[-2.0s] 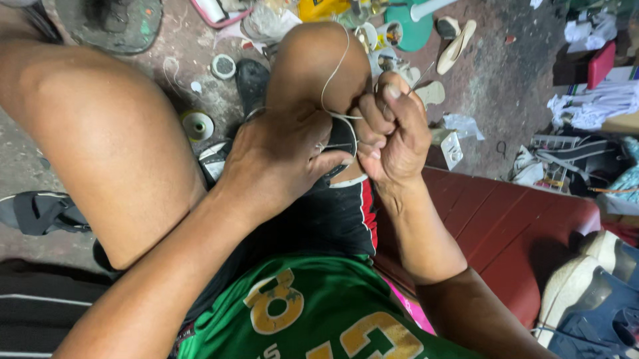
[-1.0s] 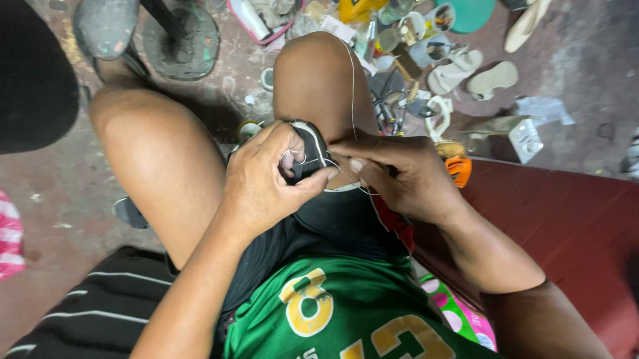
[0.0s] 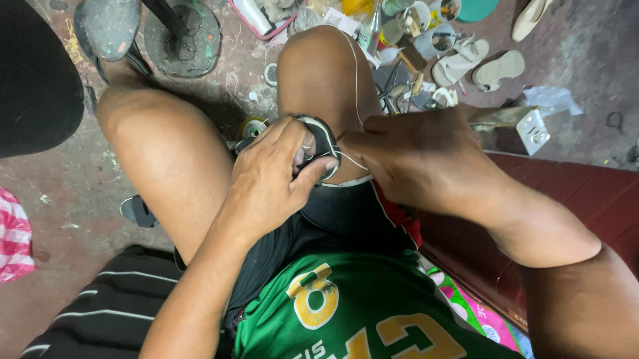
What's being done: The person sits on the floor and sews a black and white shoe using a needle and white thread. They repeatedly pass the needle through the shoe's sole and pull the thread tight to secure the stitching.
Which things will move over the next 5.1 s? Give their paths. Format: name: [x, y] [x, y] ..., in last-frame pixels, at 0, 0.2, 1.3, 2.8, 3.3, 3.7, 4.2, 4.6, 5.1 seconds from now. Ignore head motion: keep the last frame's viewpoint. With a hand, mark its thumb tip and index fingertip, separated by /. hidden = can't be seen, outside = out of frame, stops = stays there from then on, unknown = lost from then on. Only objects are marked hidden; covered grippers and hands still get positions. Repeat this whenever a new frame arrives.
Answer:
black and white shoe: [308, 142] [305, 143] [307, 154] [276, 155] [268, 148] [273, 143] [267, 145] [273, 145] [285, 160]
wooden-handled sewing awl: [369, 153] [366, 155] [399, 132] [391, 130] [379, 136] [370, 134] [362, 135] [368, 137] [383, 133]
white thread: [356, 105] [356, 105] [317, 143] [320, 153] [326, 142] [329, 139] [324, 143] [328, 144] [318, 150]
left hand: [331, 161]/[307, 141] [331, 160]/[303, 143] [279, 138]/[264, 132] [302, 138]/[306, 131] [313, 147]/[312, 133] [308, 146]/[311, 136] [307, 146]/[309, 133] [307, 144]/[309, 136] [279, 154]/[277, 135]
right hand: [366, 150]/[355, 147] [358, 148]/[348, 145] [383, 140]/[374, 137] [370, 134]/[366, 133] [362, 137]/[355, 131] [372, 140]/[363, 130] [369, 146]/[346, 131] [366, 143]/[360, 130] [355, 137]/[397, 129]

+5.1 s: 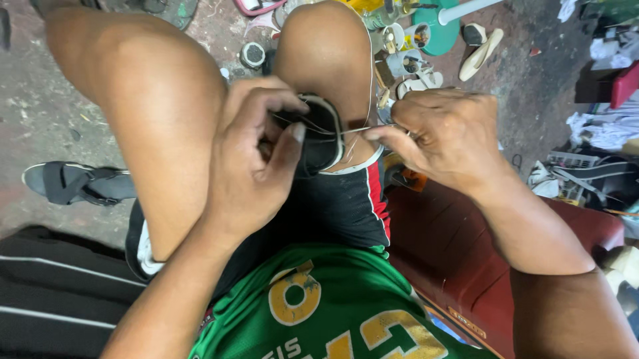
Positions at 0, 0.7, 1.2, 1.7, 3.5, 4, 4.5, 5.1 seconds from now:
black and white shoe: [308, 135] [283, 119] [295, 135] [307, 142] [311, 140] [307, 137] [309, 126] [305, 121]
wooden-handled sewing awl: [397, 128] [377, 155] [368, 182] [354, 173] hidden [384, 154] [376, 136] [373, 129]
white thread: [334, 133] [344, 146] [318, 175] [298, 149] [330, 117] [328, 143] [331, 141] [248, 114]
left hand: [297, 129]/[300, 108] [311, 155]/[313, 141] [270, 149]/[279, 97] [282, 147]/[296, 99] [342, 175]/[319, 65] [284, 174]/[295, 112] [312, 150]/[291, 156] [213, 119]/[186, 101]
right hand: [371, 126]/[410, 126] [340, 173]/[364, 146] [344, 194]/[345, 189] [332, 187]/[334, 159] [468, 47]/[463, 40] [350, 166]/[344, 117] [336, 158]/[334, 115] [334, 149]/[331, 111]

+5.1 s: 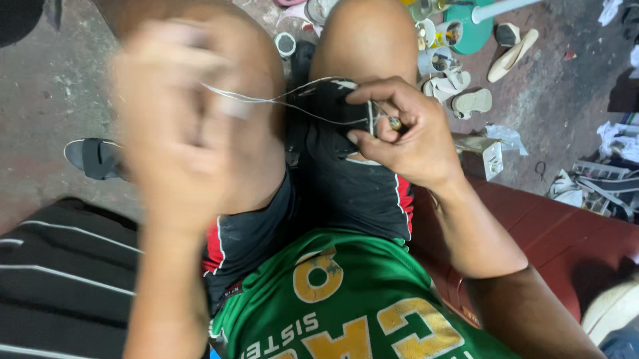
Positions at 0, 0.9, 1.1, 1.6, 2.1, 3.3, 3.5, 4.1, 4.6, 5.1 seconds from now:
black and white shoe: [327, 112] [327, 125] [332, 121] [335, 117] [331, 124] [346, 127] [340, 120] [330, 108] [340, 105] [342, 104]
wooden-handled sewing awl: [394, 123] [375, 133] [379, 133] hidden hidden [408, 135] [405, 140] [417, 154] [407, 175] [404, 169]
white thread: [275, 101] [256, 98] [314, 136] [266, 76] [258, 89] [269, 88] [271, 79] [285, 88] stops
left hand: [240, 105]/[217, 85] [312, 120]/[300, 121] [303, 126]/[298, 130] [336, 138]/[316, 131] [344, 155]/[316, 146] [363, 176]/[330, 136] [365, 154]/[341, 115] [368, 156]/[351, 132] [370, 169]/[352, 143] [371, 166]/[356, 138]
right hand: [353, 141]/[353, 103] [330, 159]/[342, 93] [336, 164]/[353, 97] [397, 113]/[390, 130] [356, 123]/[365, 124] [407, 93]/[406, 113] [406, 95]/[398, 114] [419, 124]/[417, 128] [394, 173]/[390, 150] [401, 171]/[390, 145]

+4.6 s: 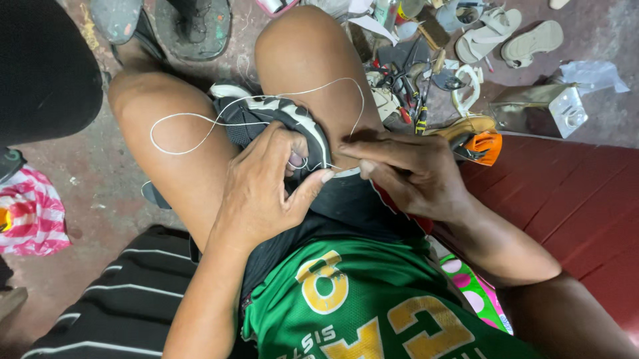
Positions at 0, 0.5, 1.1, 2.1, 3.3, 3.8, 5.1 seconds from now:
black and white shoe: [272, 122] [273, 120] [264, 122] [261, 120] [253, 121] [267, 127] [257, 137]
wooden-handled sewing awl: [379, 166] [365, 163] [358, 155] [370, 146] [343, 157] [344, 161] [339, 178]
white thread: [216, 123] [215, 121] [208, 123] [209, 125] [204, 120] [218, 125] [266, 177]
left hand: [330, 172]/[299, 153] [330, 168]/[301, 147] [326, 160]/[306, 136] [324, 158]/[299, 134] [294, 165]/[292, 154] [304, 171]/[304, 165] [262, 193]/[250, 174]
right hand: [367, 165]/[352, 145] [367, 165]/[338, 144] [374, 160]/[346, 147] [347, 143]/[343, 140] [347, 155]/[325, 147] [338, 168]/[359, 162] [312, 207]/[322, 170]

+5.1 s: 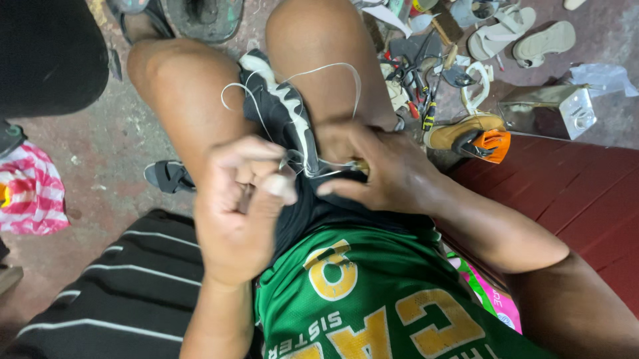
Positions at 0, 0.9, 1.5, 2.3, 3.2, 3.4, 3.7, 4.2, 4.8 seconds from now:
black and white shoe: [282, 115] [264, 111] [277, 112] [279, 112] [274, 109] [280, 106] [271, 109] [278, 105] [287, 108]
wooden-handled sewing awl: [356, 166] [370, 162] [382, 160] [355, 145] [341, 150] [351, 148] [355, 144] hidden hidden
white thread: [285, 160] [337, 135] [314, 161] [226, 155] [225, 115] [280, 167] [230, 112] [232, 113] [242, 116]
left hand: [284, 174]/[272, 153] [352, 198]/[291, 104] [281, 182]/[282, 150] [131, 145]/[115, 180] [284, 147]/[275, 147] [267, 161]/[267, 161] [293, 161]/[288, 151] [320, 160]/[303, 149] [343, 173]/[318, 157]
right hand: [328, 194]/[339, 157] [486, 12]/[486, 9] [365, 194]/[343, 140] [325, 159]/[322, 127] [305, 179]/[303, 116] [312, 177]/[310, 119] [320, 178]/[322, 117] [331, 152]/[344, 162] [368, 98]/[378, 123]

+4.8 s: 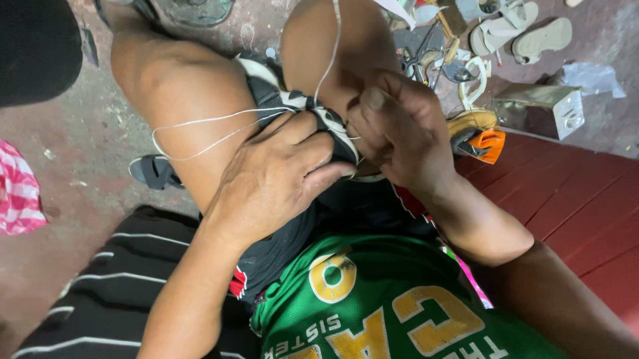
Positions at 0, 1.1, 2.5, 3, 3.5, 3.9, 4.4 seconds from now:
black and white shoe: [295, 110] [294, 105] [281, 109] [281, 108] [264, 100] [252, 105] [256, 94]
wooden-handled sewing awl: hidden [377, 166] [390, 149] [400, 119] [393, 112] [374, 127] [351, 132]
white thread: [245, 115] [245, 112] [224, 117] [224, 121] [189, 115] [214, 122] [232, 110]
left hand: [346, 176]/[322, 160] [334, 172]/[315, 151] [335, 161]/[319, 135] [235, 132]/[212, 129] [323, 151]/[315, 141] [283, 128]/[282, 124] [301, 143]/[296, 131]
right hand: [377, 102]/[384, 128] [381, 171]/[360, 151] [368, 148]/[351, 139] [379, 129]/[375, 125] [368, 114]/[366, 113] [348, 128]/[344, 127] [348, 135]/[338, 125]

